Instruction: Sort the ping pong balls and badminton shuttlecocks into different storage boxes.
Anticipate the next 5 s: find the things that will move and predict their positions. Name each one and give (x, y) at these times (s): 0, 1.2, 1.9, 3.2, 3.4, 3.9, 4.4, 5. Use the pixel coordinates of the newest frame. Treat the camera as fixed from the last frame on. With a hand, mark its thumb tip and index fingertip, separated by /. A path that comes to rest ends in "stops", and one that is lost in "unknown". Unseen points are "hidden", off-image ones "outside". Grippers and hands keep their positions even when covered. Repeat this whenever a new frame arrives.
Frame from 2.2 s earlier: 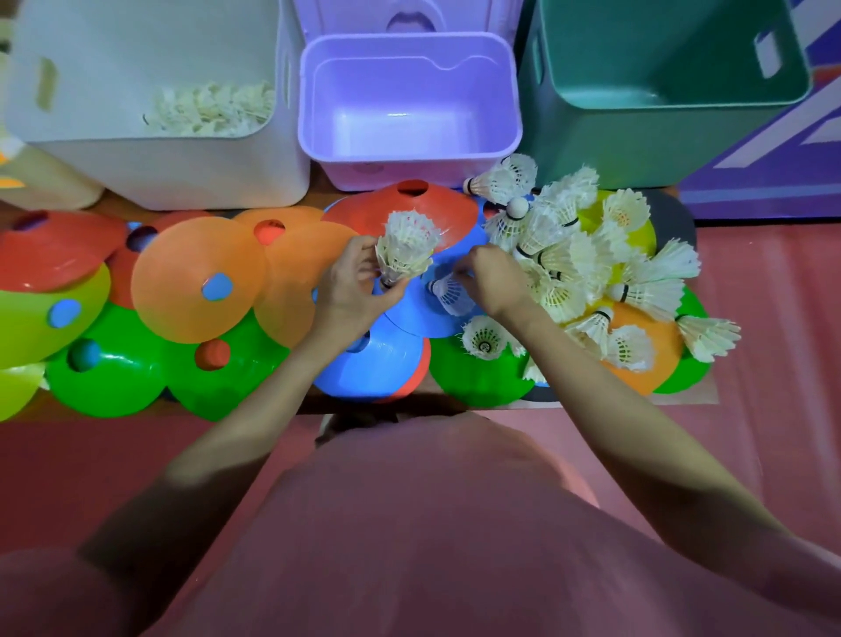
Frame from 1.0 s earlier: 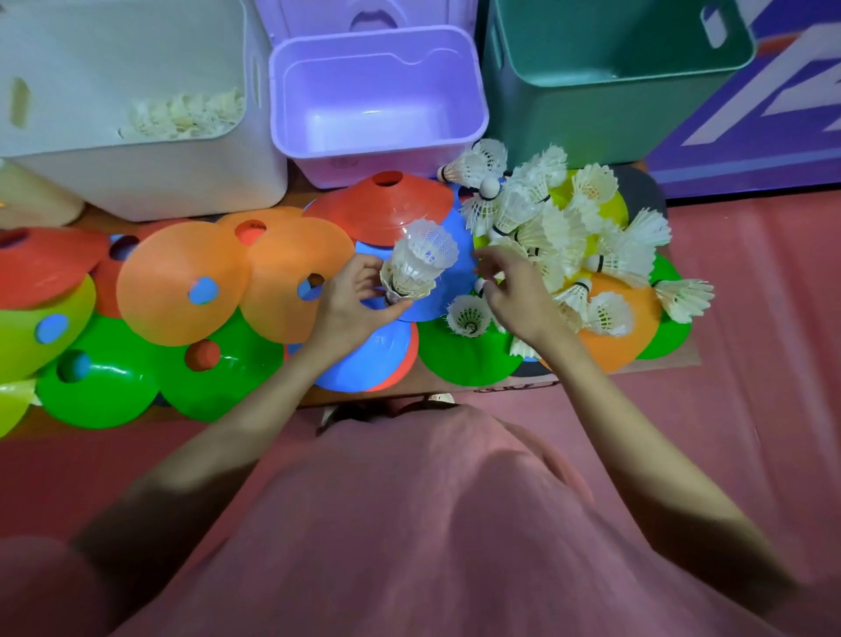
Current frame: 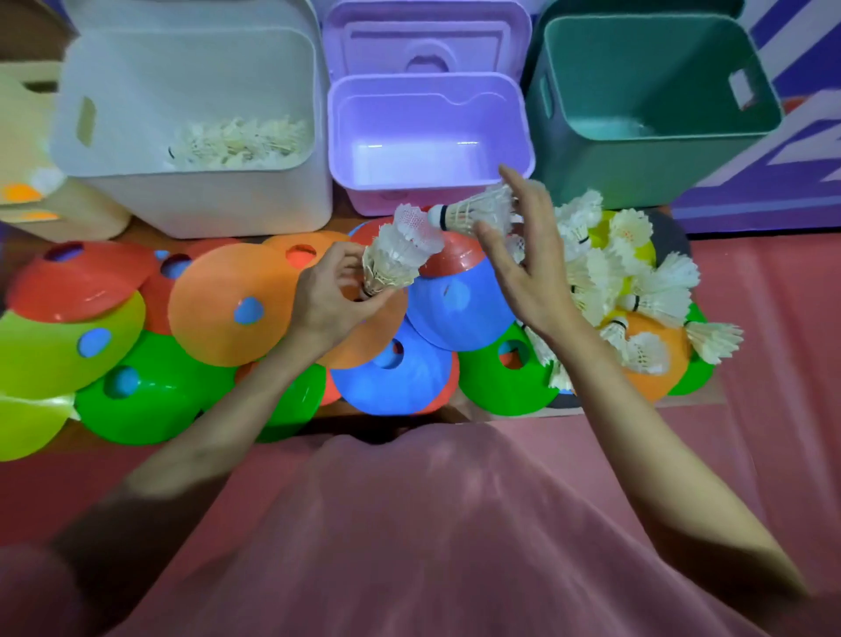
stack of white shuttlecocks: (398, 251) (256, 119) (261, 157) hidden hidden hidden hidden hidden
white shuttlecock: (476, 211) (276, 107) hidden hidden hidden hidden hidden hidden
white shuttlecock: hidden hidden hidden (523, 246) (520, 235) (502, 247) (481, 261) (481, 265)
white shuttlecock: hidden hidden hidden hidden hidden (569, 246) (558, 249) (555, 233)
left hand: (393, 291)/(370, 256) (247, 159)/(256, 130) (238, 185)/(252, 167) (442, 264)/(451, 247) (458, 274)/(461, 259) (505, 249)/(476, 226) (490, 285)/(449, 223) (496, 289)/(461, 229)
right hand: (484, 219)/(505, 172) (270, 116)/(274, 79) (276, 181)/(299, 174) (542, 233)/(539, 223) (543, 219)/(537, 207) (514, 273)/(522, 263) (543, 267)/(560, 221) (544, 239)/(551, 203)

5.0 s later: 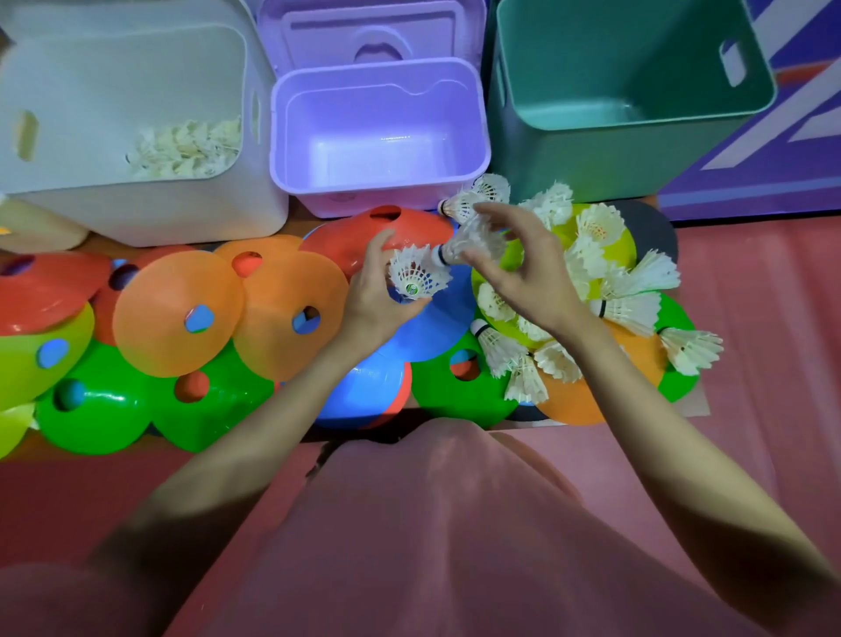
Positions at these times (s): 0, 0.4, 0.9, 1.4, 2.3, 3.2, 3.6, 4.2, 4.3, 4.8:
white shuttlecock: (417, 272) (429, 280) (429, 304) (427, 313) (424, 308) (349, 276) (241, 227) (86, 90) (93, 90) (122, 141)
white shuttlecock: (472, 240) (457, 277) (442, 303) (439, 315) hidden hidden hidden hidden hidden hidden
white shuttlecock: (498, 348) (498, 348) (498, 350) (512, 321) (440, 294) (374, 259) hidden hidden hidden hidden
white shuttlecock: hidden hidden (534, 285) (533, 284) (529, 283) (436, 225) (295, 196) (141, 82) (146, 83) hidden
left hand: (433, 297)/(395, 233) (456, 308)/(420, 240) (442, 335)/(413, 270) (437, 338)/(421, 291) (437, 339)/(413, 295) (365, 303)/(337, 259) (268, 251)/(239, 204) (98, 130)/(66, 59) (97, 127)/(71, 58) (105, 174)/(111, 124)
right hand: (468, 245)/(478, 204) (450, 283)/(457, 230) (521, 378)/(501, 344) (533, 299)/(529, 300) (515, 282)/(517, 247) (425, 231)/(447, 187) (270, 210)/(286, 162) (111, 76)/(139, 51) (115, 81)/(141, 56) (135, 145)/(154, 120)

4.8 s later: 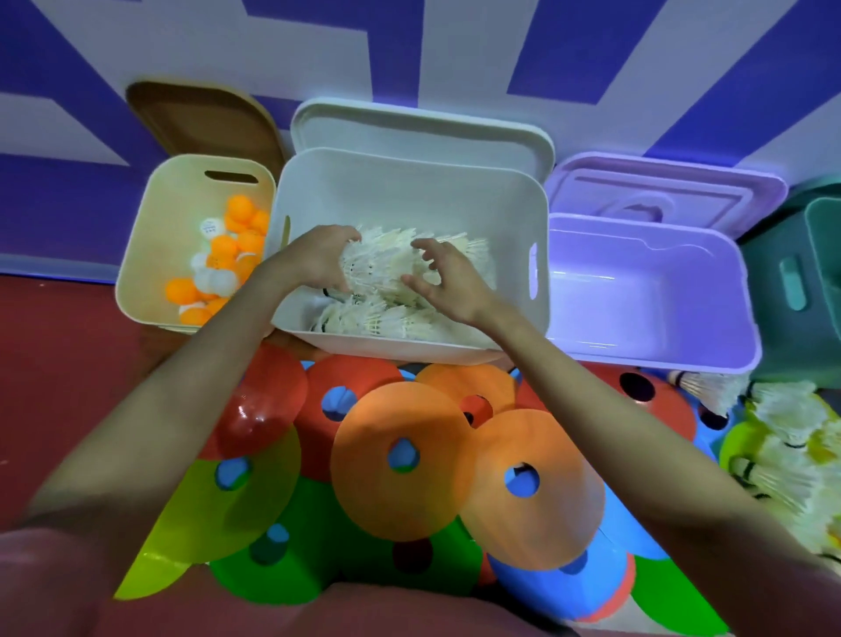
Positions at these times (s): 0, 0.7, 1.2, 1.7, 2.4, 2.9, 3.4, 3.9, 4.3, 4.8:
white shuttlecock: (710, 389) (710, 389) (710, 389) (710, 389) (721, 391) (762, 439) (752, 485) (737, 468) (726, 461) (715, 443)
white shuttlecock: hidden hidden hidden hidden (822, 526) (837, 541) (836, 511) (796, 478) (784, 470) (764, 449)
white shuttlecock: (791, 414) (791, 414) (791, 414) (791, 414) (791, 414) (791, 414) (791, 414) (791, 414) (786, 415) (815, 440)
left hand: (348, 292)/(356, 235) (350, 293)/(349, 241) (506, 354)/(524, 329) (690, 461)/(703, 426) (713, 415)/(725, 387) (783, 473)/(765, 437) (788, 523)/(774, 481) (761, 504)/(748, 467) (754, 496)/(737, 459) (743, 476)/(725, 444)
right hand: (403, 278)/(414, 248) (415, 288)/(430, 252) (641, 390)/(646, 350) (817, 517)/(836, 486) (801, 524)/(826, 499) (839, 519)/(825, 516) (838, 537)/(829, 525) outside (832, 441)/(814, 426) outside/(833, 472)

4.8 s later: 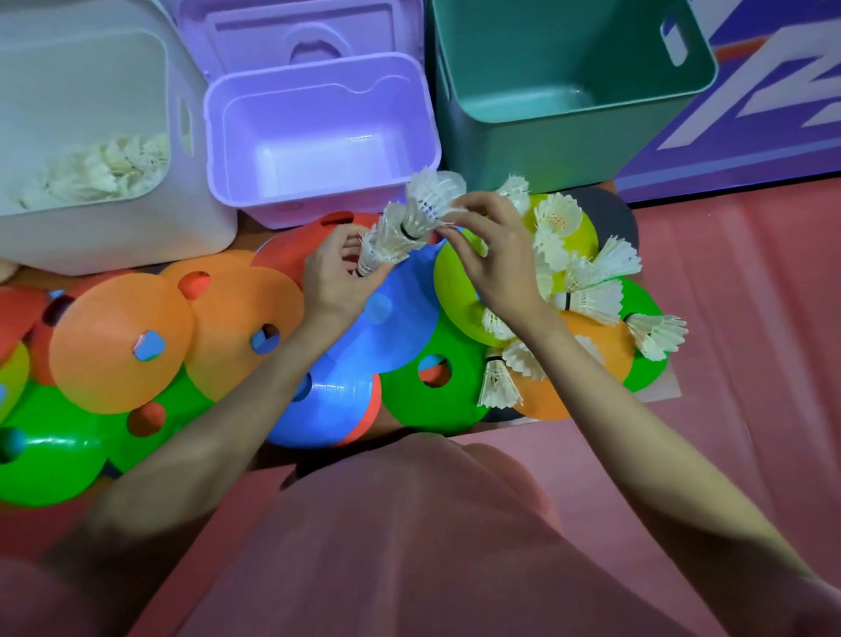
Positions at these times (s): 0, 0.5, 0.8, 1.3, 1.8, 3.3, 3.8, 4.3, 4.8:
white shuttlecock: (384, 242) (365, 229) (371, 219) (353, 220) (267, 238) (116, 157) (121, 167) hidden hidden
white shuttlecock: (431, 201) (381, 205) (386, 195) (369, 198) hidden hidden hidden hidden hidden
white shuttlecock: (446, 191) (446, 191) (444, 188) (461, 182) (305, 191) (146, 154) hidden hidden hidden
left hand: (394, 259)/(373, 235) (374, 251)/(347, 228) (377, 242)/(350, 218) (357, 244)/(329, 222) (261, 267)/(239, 240) (87, 176)/(95, 154) (94, 176)/(103, 150) (118, 189)/(130, 156) (364, 291)/(378, 265)
right hand: (446, 224)/(445, 224) (442, 201)/(440, 194) (416, 214)/(422, 216) (444, 210)/(444, 199) (323, 215)/(312, 203) (154, 145)/(156, 144) (133, 143)/(141, 134) (250, 214)/(251, 179) (488, 286)/(499, 253)

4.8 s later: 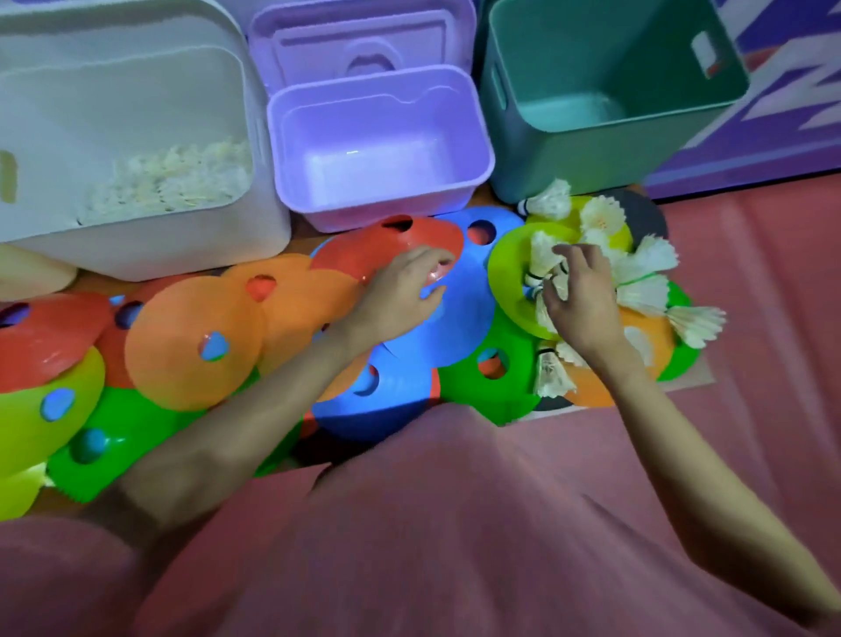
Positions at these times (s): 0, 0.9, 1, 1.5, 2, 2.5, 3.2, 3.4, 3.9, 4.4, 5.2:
white shuttlecock: (549, 313) (562, 316) (559, 312) (539, 283) (527, 290) (522, 298) (514, 311) (502, 316) (501, 323) (493, 320) (527, 319)
white shuttlecock: hidden (587, 252) (593, 250) (583, 262) (544, 274) (538, 288) hidden hidden hidden hidden hidden
white shuttlecock: (572, 351) (572, 351) (572, 351) (572, 351) (572, 351) (582, 313) (549, 302) (527, 303) (527, 311) (520, 313) hidden
white shuttlecock: (552, 373) (552, 373) (552, 373) (552, 373) (552, 373) (552, 373) (552, 373) (552, 373) (552, 370) (576, 309) (580, 305)
left hand: (437, 289)/(448, 264) (550, 327)/(567, 295) (549, 328)/(555, 294) (559, 303)/(525, 276) (539, 312)/(515, 280) (537, 323)/(509, 292) (521, 340)/(501, 309) (509, 345)/(487, 317) (508, 352)/(488, 324) (502, 350)/(480, 322) (523, 357)/(516, 309)
right hand: (549, 282)/(558, 251) (599, 249)/(594, 254) (608, 247)/(602, 252) (597, 283)/(589, 282) (591, 308)/(592, 284) (601, 303)/(596, 303) (577, 287)/(562, 272) (572, 334)/(562, 325) (569, 369)/(570, 375) (606, 308)/(601, 304) (638, 329)/(651, 307)

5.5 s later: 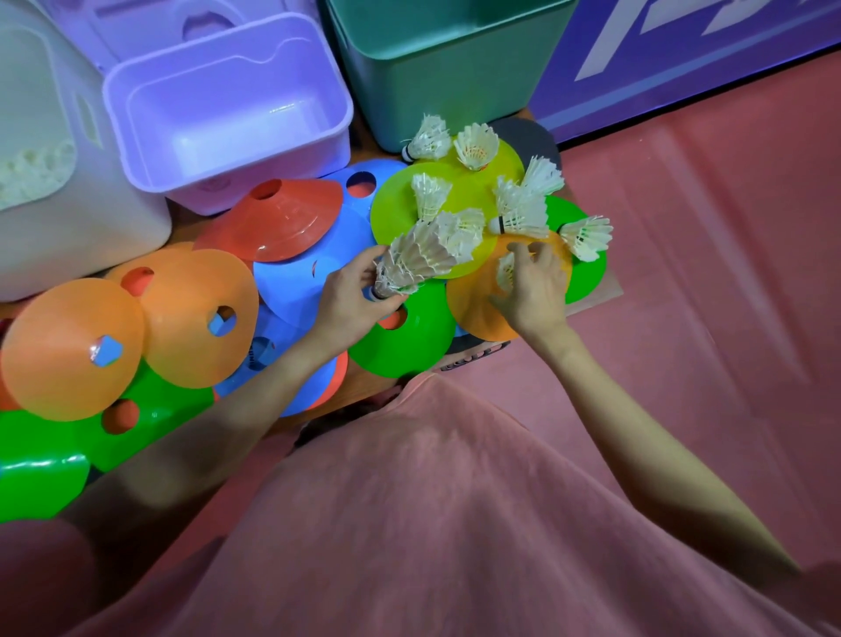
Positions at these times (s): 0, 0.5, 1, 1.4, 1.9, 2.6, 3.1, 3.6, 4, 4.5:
white shuttlecock: (413, 260) (373, 236) (176, 187) outside outside outside outside outside hidden hidden
white shuttlecock: (459, 232) (411, 201) hidden hidden hidden hidden hidden hidden hidden hidden
white shuttlecock: (513, 269) (469, 198) (149, 134) outside outside hidden hidden hidden hidden hidden
left hand: (404, 296)/(391, 249) (366, 279)/(344, 233) (142, 230)/(105, 185) outside outside outside (27, 132)/(12, 90) (319, 203)/(322, 175) (432, 208)/(407, 182) (448, 199)/(413, 177)
right hand: (500, 291)/(516, 252) (460, 204)/(489, 162) (174, 147)/(195, 101) outside outside outside (147, 130)/(138, 66) (427, 200)/(437, 152) (460, 257)/(469, 205) (460, 255)/(458, 207)

